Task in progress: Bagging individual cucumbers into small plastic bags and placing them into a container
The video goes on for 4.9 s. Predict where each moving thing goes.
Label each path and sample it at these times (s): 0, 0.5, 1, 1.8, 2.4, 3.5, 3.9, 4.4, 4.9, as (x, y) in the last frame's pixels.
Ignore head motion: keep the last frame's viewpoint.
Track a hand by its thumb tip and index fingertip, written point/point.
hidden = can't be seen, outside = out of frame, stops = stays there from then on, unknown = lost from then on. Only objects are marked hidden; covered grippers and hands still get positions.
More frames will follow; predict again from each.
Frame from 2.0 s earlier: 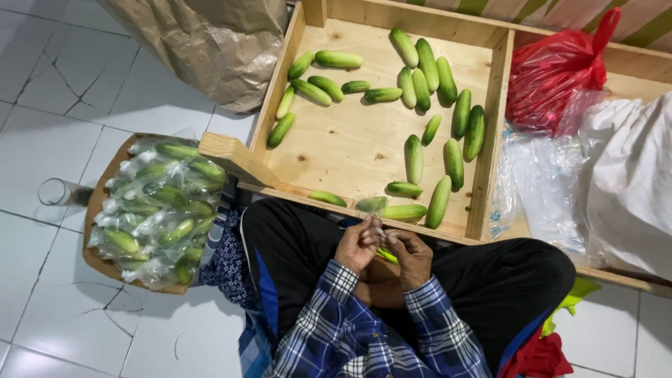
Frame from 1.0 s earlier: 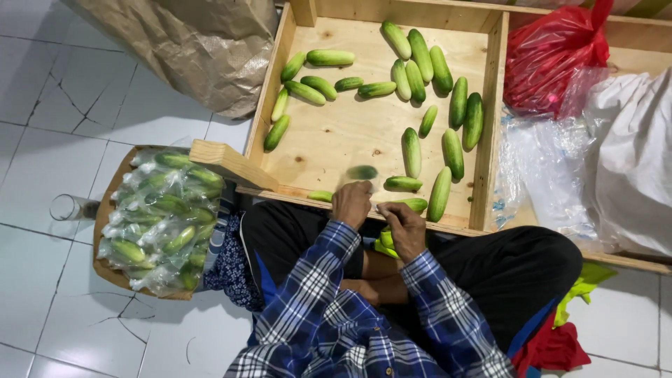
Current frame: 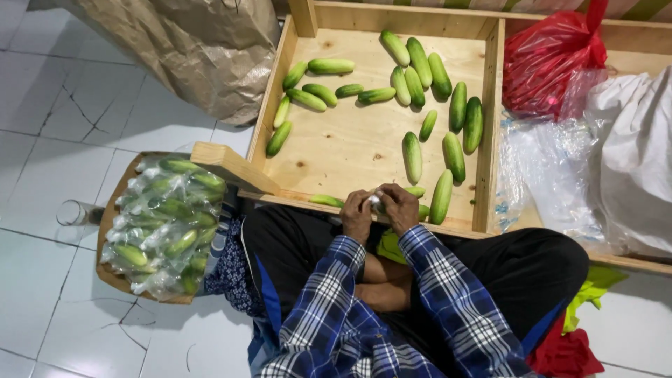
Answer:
cucumber in a small clear bag: (377, 204) (376, 203) (376, 203) (379, 195) (380, 195) (376, 195) (376, 191) (372, 196) (361, 202)
left hand: (370, 196)/(371, 195) (371, 195)/(368, 198) (371, 196)/(368, 198) (374, 196)/(378, 187) (374, 198)/(374, 194) (373, 195)/(375, 198) (378, 198)/(375, 193) (370, 197)/(373, 196) (354, 200)/(356, 191)
right hand: (377, 194)/(378, 190) (376, 194)/(382, 190) (374, 202)/(376, 192) (381, 201)/(382, 194) (383, 201)/(381, 195) (379, 198)/(380, 194) (380, 195)/(381, 189) (376, 196)/(376, 189) (364, 207)/(368, 179)

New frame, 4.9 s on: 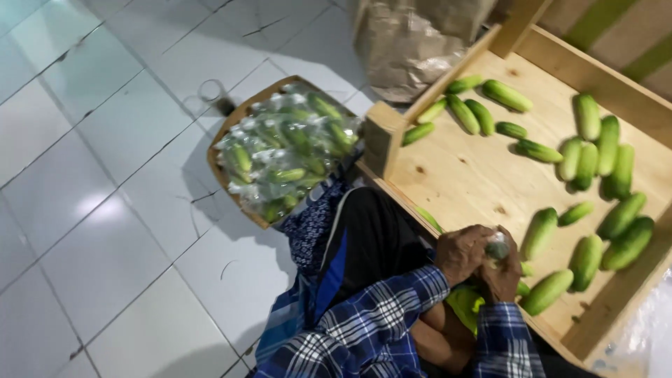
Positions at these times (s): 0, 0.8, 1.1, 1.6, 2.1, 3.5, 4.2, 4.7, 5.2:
cucumber in a small clear bag: (497, 249) (314, 201) (260, 192) (239, 171) (236, 176) (244, 169) stops
left hand: (485, 241)/(495, 235) (280, 182)/(281, 179) (228, 175)/(226, 174) (210, 170)/(209, 170) (208, 171)/(206, 169) (387, 180)/(388, 176) (506, 195)/(506, 188) (525, 154)/(547, 128) (518, 140)/(545, 111)
right hand: (477, 250)/(501, 227) (311, 211)/(323, 199) (270, 206)/(276, 194) (247, 212)/(245, 187) (248, 216)/(245, 189) (419, 205)/(417, 195) (527, 205)/(533, 196) (552, 174)/(573, 155) (557, 154)/(568, 130)

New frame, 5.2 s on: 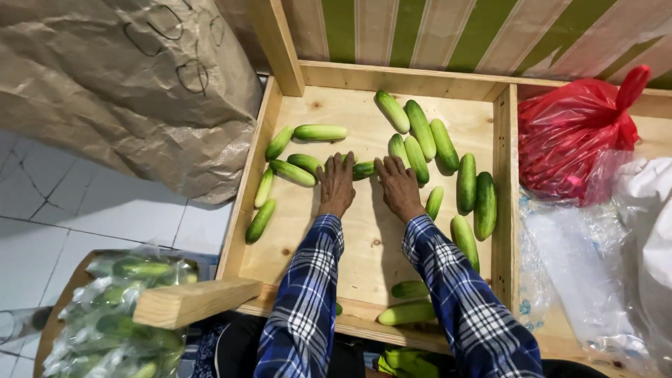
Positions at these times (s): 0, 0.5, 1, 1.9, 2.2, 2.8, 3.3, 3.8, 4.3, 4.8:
medium cucumber with a dark green end: (370, 169) (371, 180) (374, 218) (397, 254) (399, 259) (385, 270) (384, 267) (381, 283) (395, 313) (394, 318)
neon yellow-green cloth: (407, 364) (407, 364) (407, 364) (407, 364) (407, 364) (393, 364) (382, 365) (413, 349) (414, 340) (417, 345)
left hand: (348, 186)/(349, 153) (345, 194)/(349, 177) (347, 245)/(353, 227) (383, 293)/(384, 284) (414, 299)/(388, 281) (392, 292)/(375, 275) (387, 292)/(371, 266) (374, 307)/(376, 285) (394, 337)/(396, 310) (394, 345)/(398, 317)
right hand: (382, 183)/(376, 160) (380, 189)/(379, 180) (391, 237)/(387, 226) (422, 280)/(410, 270) (409, 296)/(415, 282) (405, 373)/(401, 358) outside/(391, 360) (428, 376)/(426, 358) (425, 357)/(421, 340) (428, 366)/(436, 352)

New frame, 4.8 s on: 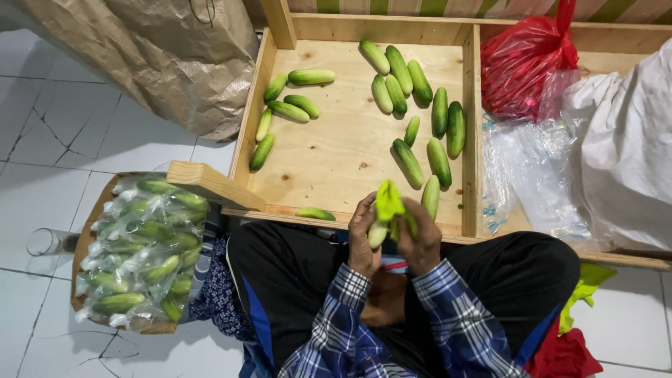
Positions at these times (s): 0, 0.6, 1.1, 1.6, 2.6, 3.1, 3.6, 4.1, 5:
neon yellow-green cloth: (390, 203) (363, 229) (361, 234) (362, 235) (365, 228) (373, 219) (381, 215) (387, 208) (399, 216)
left hand: (372, 208)/(375, 192) (372, 211)/(376, 194) (368, 212)/(373, 200) (363, 228)/(374, 203) (370, 215)/(379, 204) (368, 221)/(374, 214) (375, 219)/(382, 213) (375, 214)/(380, 207) (364, 203)/(375, 199)
right hand: (398, 216)/(403, 200) (383, 252)/(377, 232) (373, 252)/(371, 238) (379, 249)/(377, 234) (383, 245)/(382, 227) (390, 231)/(391, 217) (394, 225)/(398, 209) (395, 221)/(401, 206) (400, 223)/(410, 209)

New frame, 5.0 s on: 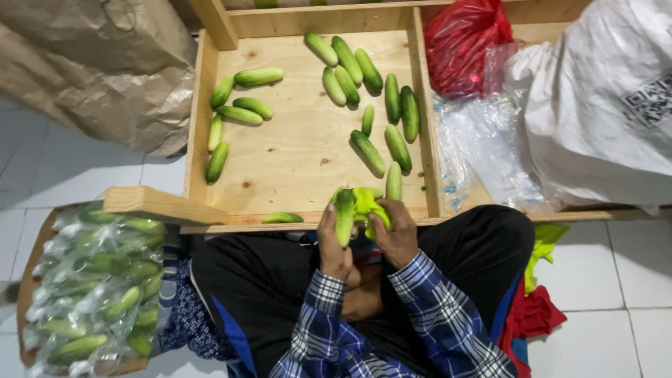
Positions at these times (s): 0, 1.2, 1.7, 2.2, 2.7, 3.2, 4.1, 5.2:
medium cucumber with a dark green end: (344, 216) (438, 155) (448, 153) (446, 153) (441, 154) (419, 152) (342, 178) (404, 186)
neon yellow-green cloth: (370, 208) (357, 247) stops
small clear plastic bag: hidden hidden hidden hidden (462, 149) (446, 152) (364, 159) (358, 161)
left hand: (331, 201)/(342, 195) (447, 156)/(435, 150) (457, 161)/(444, 151) (455, 160)/(440, 151) (448, 159)/(436, 150) (415, 146)/(416, 141) (345, 177)/(338, 165) (353, 176)/(342, 162)
right hand: (370, 215)/(377, 201) (466, 180)/(468, 176) (470, 169)/(468, 168) (472, 153)/(471, 146) (477, 155)/(472, 150) (458, 147)/(451, 146) (375, 190)/(373, 177) (386, 179)/(391, 164)

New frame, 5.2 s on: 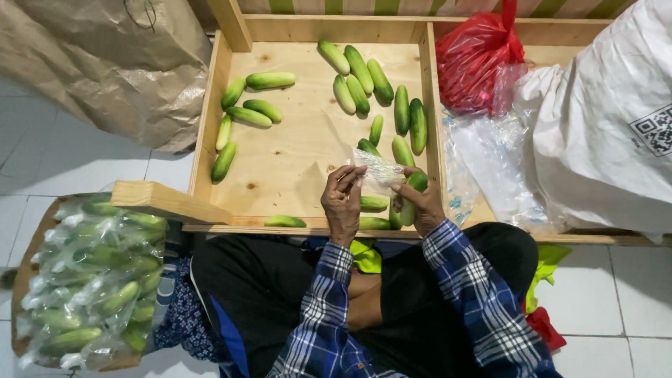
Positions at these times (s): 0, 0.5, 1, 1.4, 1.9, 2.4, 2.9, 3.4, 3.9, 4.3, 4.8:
medium cucumber with a dark green end: (413, 194) (402, 195) (405, 196) (402, 197) (401, 194) (409, 189) (375, 202) (357, 211) (356, 212) (355, 206) (349, 208)
small clear plastic bag: (370, 166) (369, 180) (358, 180) (348, 176) (340, 188) (346, 199) (363, 205) (358, 208) (358, 202) stops
left hand: (363, 180)/(354, 166) (385, 191)/(374, 188) (365, 198)/(369, 178) (362, 203)/(369, 174) (366, 186)/(366, 178) (374, 185)/(375, 187) (362, 185)/(367, 186) (355, 182)/(360, 184) (339, 185)/(343, 184) (337, 190)/(347, 188) (351, 191)/(355, 192)
right hand: (396, 186)/(401, 172) (383, 194)/(389, 184) (383, 193)/(393, 181) (393, 191)/(393, 178) (380, 189)/(397, 169) (423, 188)/(422, 170) (365, 206)/(371, 189) (368, 217)/(363, 210) (384, 193)/(381, 193) (388, 188)/(376, 193) (391, 184)/(387, 184)

